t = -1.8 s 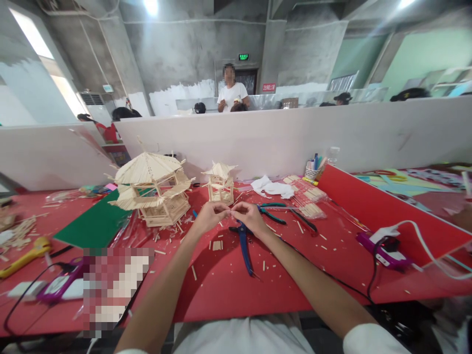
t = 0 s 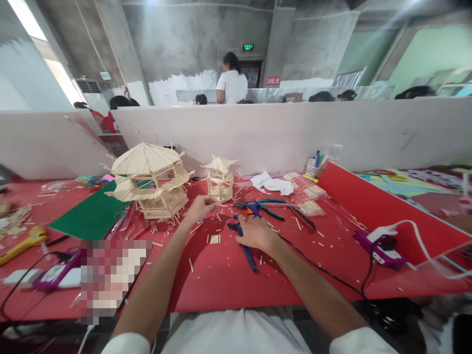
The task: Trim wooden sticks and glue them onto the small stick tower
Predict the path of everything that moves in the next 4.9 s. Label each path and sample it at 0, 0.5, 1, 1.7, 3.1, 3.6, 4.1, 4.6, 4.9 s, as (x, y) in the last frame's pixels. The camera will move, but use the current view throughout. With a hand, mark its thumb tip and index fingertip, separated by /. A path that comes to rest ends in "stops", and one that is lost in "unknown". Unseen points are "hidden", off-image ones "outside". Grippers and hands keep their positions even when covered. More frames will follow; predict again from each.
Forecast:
blue-handled cutting pliers: (244, 241) (241, 209) (235, 209) (228, 211) (227, 211) (227, 211) (226, 209) (225, 203) (225, 203)
short wooden stick: (219, 204) (212, 194) (211, 191) (214, 191) stops
thin wooden stick: (223, 206) (216, 195) (214, 190) stops
left hand: (222, 206)/(219, 205) (215, 194)/(213, 195) (214, 192)/(212, 194) (218, 192)/(215, 194) stops
right hand: (238, 236)/(241, 218) (238, 200)/(234, 192) (233, 200)/(230, 201) (226, 207)/(225, 214) (225, 210)/(225, 213) (225, 210)/(223, 213) (226, 209)/(223, 210) (228, 207)/(226, 207) (228, 207)/(227, 208)

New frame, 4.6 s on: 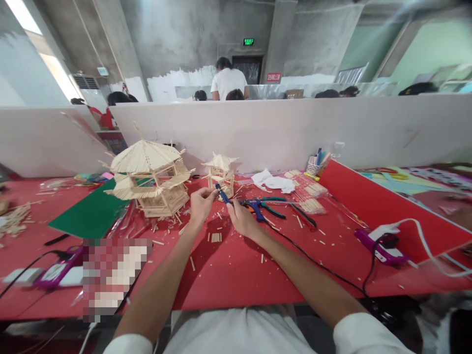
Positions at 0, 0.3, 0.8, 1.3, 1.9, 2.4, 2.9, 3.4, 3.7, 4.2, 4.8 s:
blue-handled cutting pliers: (226, 202) (226, 201) (226, 202) (225, 202) (242, 225) (242, 240) stops
short wooden stick: (215, 191) (216, 190) (217, 192) (217, 193) (211, 194) (217, 199) (224, 205) (227, 204) (228, 208) (229, 208) (230, 204)
thin wooden stick: (218, 190) (218, 190) (219, 191) (219, 193) (212, 194) (217, 199) (223, 205) (225, 205) (226, 209) stops
left hand: (220, 190)/(218, 192) (220, 191)/(219, 192) (221, 192)/(219, 193) (222, 193)/(219, 195) (217, 197)/(213, 197) (224, 215)/(222, 215) (228, 210)/(227, 207) (228, 207)/(228, 207) (229, 211)/(229, 210) (231, 216)/(233, 213) (228, 210)/(232, 204)
right hand: (229, 205)/(227, 205) (229, 205)/(227, 206) (230, 206)/(228, 211) (231, 202)/(226, 210) (235, 222)/(244, 218) (229, 224)/(236, 216) (227, 208)/(227, 209) (230, 207)/(230, 206) (231, 209)/(232, 207) (231, 212)/(235, 203) (230, 207)/(235, 202)

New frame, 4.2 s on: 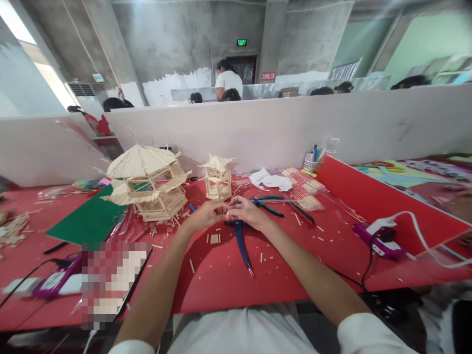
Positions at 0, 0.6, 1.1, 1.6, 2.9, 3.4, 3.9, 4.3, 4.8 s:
left hand: (229, 217)/(231, 213) (226, 211)/(230, 205) (224, 211)/(229, 206) (219, 222)/(221, 219) (227, 205)/(226, 206) (228, 207)/(230, 204) stops
right hand: (228, 213)/(232, 204) (228, 208)/(232, 202) (227, 208)/(231, 203) (231, 202)/(235, 199) (228, 207)/(230, 204) stops

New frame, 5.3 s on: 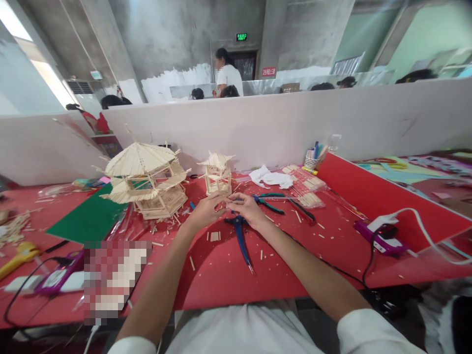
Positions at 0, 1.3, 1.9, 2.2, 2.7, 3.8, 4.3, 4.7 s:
long wooden stick: (192, 263) (193, 260) (208, 216) (215, 196) (222, 201) stops
left hand: (228, 209)/(231, 203) (188, 261)/(190, 259) (188, 220)/(196, 217) (216, 197)/(217, 200) (227, 204)/(225, 205) stops

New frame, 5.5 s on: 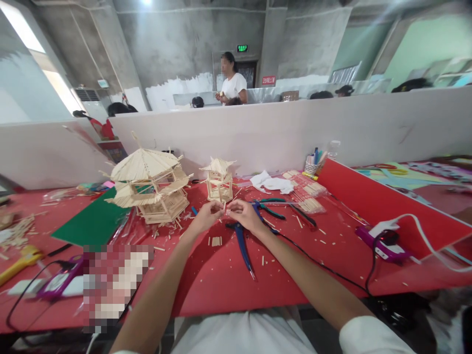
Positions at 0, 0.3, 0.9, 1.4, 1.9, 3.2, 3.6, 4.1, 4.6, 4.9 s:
left hand: (227, 211)/(224, 210) (229, 212)/(226, 211) (221, 205)/(218, 205) (218, 204)/(217, 204) (221, 204)/(219, 204) (225, 207)/(224, 207) (225, 206)/(225, 206) (228, 208)/(226, 207) (225, 209)/(224, 207) (225, 212)/(223, 210)
right hand: (226, 212)/(228, 209) (228, 211)/(231, 206) (226, 214)/(226, 210) (216, 231)/(215, 229) (222, 215)/(220, 206) (227, 208)/(228, 207) (228, 207)/(229, 206) (228, 207)/(228, 207) (228, 209)/(227, 208) (227, 212)/(226, 211)

